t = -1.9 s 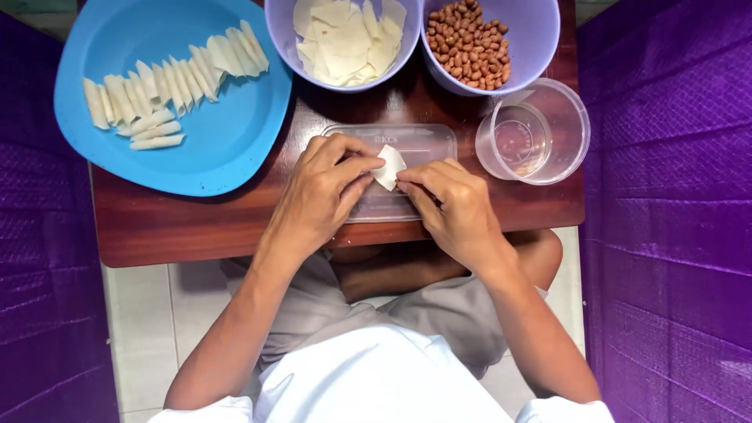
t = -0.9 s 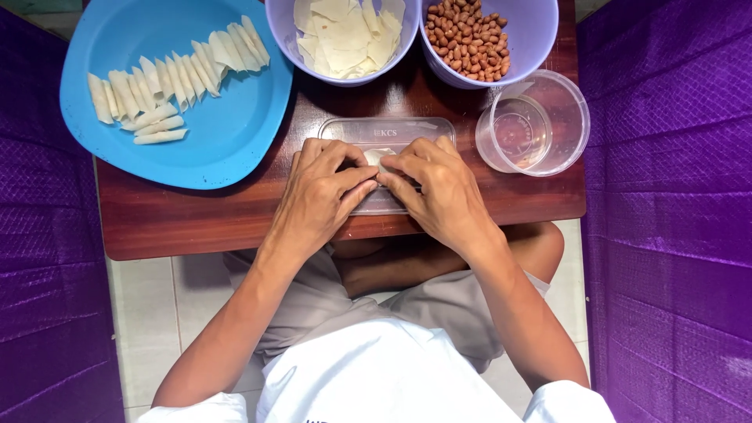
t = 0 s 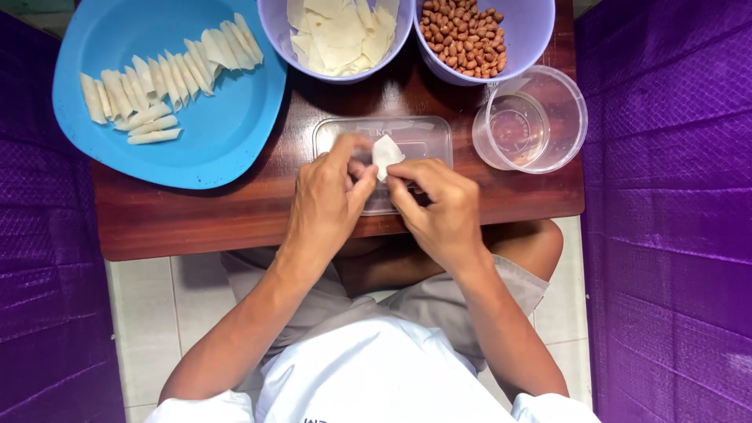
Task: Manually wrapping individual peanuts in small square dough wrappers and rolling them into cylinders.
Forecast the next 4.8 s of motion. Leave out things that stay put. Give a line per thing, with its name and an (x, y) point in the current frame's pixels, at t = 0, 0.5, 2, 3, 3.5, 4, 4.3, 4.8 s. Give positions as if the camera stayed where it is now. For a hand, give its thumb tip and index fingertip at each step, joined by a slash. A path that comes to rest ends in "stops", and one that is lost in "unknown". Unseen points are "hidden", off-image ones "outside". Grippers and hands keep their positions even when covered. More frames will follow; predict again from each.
small square dough wrapper: (387, 156) (383, 158) (373, 159) stops
left hand: (372, 169)/(373, 146) (369, 170)/(373, 170) (373, 181)/(373, 178) (367, 179)/(368, 172) stops
right hand: (390, 178)/(385, 174) (388, 167)/(383, 170) (378, 177)/(379, 171) (381, 173)/(378, 172) (378, 178)/(375, 175) (376, 174)/(379, 174) (377, 178)/(377, 180) (374, 171)/(378, 173)

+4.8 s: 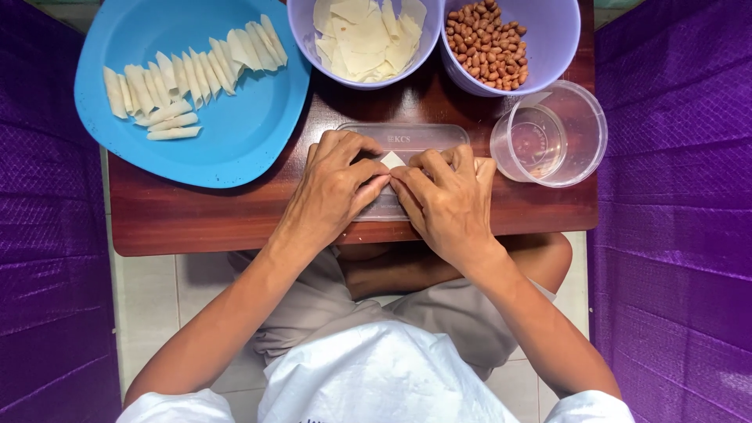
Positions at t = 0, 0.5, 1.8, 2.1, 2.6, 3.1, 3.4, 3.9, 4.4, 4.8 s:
small square dough wrapper: (391, 162) (392, 162) (391, 191) (383, 188) (368, 179) (374, 180) (374, 186) (378, 187) (381, 187) (374, 191)
left hand: (386, 178)/(386, 177) (388, 178)/(387, 172) (383, 198)/(390, 182) (380, 193)/(382, 180) (379, 184)/(371, 179) (375, 191)/(374, 178) (375, 193)/(376, 181) (378, 196)/(379, 184) (383, 201)/(380, 188) (379, 201)/(374, 189)
right hand: (394, 173)/(397, 176) (396, 171)/(399, 173) (392, 187)/(388, 204) (391, 186)/(382, 186) (376, 191)/(374, 181) (380, 190)/(380, 183) (385, 191)/(385, 185) (394, 189)/(389, 182) (392, 197)/(387, 193) (383, 208)/(376, 196)

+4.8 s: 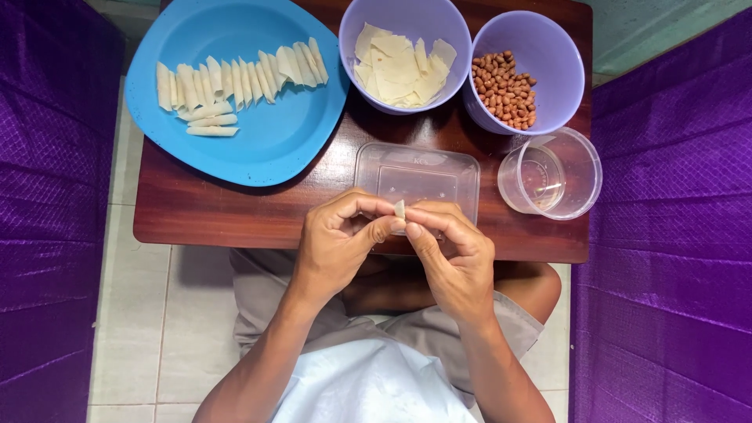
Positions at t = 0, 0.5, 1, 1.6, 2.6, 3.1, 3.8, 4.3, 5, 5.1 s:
small square dough wrapper: (399, 211) (378, 229) (320, 227) (222, 174) (191, 152) (192, 150) (197, 151) (194, 148) (205, 150) (205, 150)
left hand: (402, 221)/(398, 209) (391, 246)/(387, 212) (317, 231)/(318, 221) (170, 172)/(172, 169) (179, 163)/(167, 136) (177, 162)/(164, 136) (168, 158)/(165, 137) (166, 159)/(161, 135) (130, 155)/(113, 136) (142, 146)/(132, 130)
right hand: (406, 228)/(401, 215) (390, 235)/(381, 234) (327, 232)/(322, 226) (244, 176)/(239, 176) (219, 146)/(213, 153) (223, 148)/(214, 150) (225, 150)/(219, 153) (220, 143)/(215, 147) (288, 178)/(278, 162) (329, 169)/(316, 155)

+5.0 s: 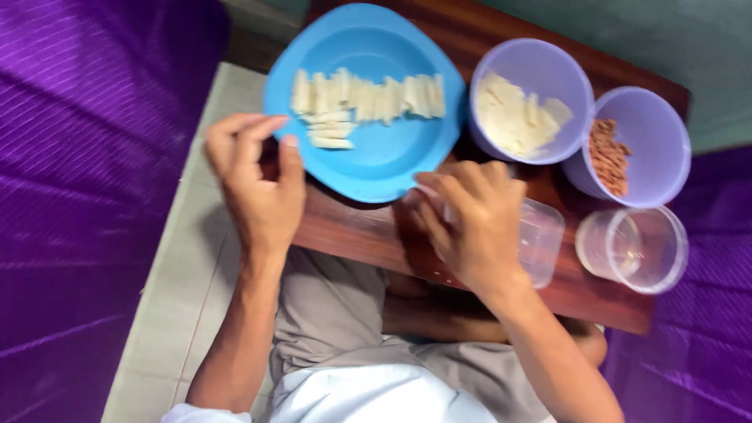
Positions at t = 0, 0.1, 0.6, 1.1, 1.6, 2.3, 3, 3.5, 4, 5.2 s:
small square dough wrapper: hidden hidden hidden (561, 134) (545, 219) (521, 250) (510, 260) (508, 261) (497, 265) (503, 263)
left hand: (292, 141)/(289, 121) (317, 138)/(316, 122) (535, 53)/(554, 35) (568, 141)/(574, 125) (546, 242)/(562, 224) (525, 251)/(526, 245) (527, 245)/(506, 272) (518, 238)/(494, 279) (497, 229)/(506, 247) (514, 269)/(511, 247)
right hand: (417, 197)/(418, 181) (460, 200)/(457, 185) (517, 122)/(514, 112) (570, 130)/(561, 134) (554, 221)/(541, 219) (528, 251)/(524, 241) (521, 254)/(515, 247) (524, 253)/(506, 255) (520, 278)/(518, 270) (532, 261)/(529, 251)

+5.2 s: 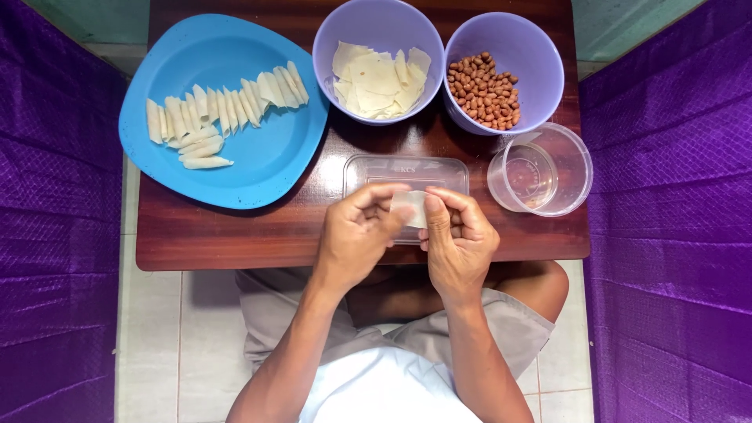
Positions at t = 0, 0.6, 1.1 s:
left hand: (414, 211)/(408, 191) (390, 192)/(409, 194) (374, 183)/(375, 183)
right hand: (430, 197)/(429, 188) (414, 225)/(417, 217) (419, 209)/(445, 181)

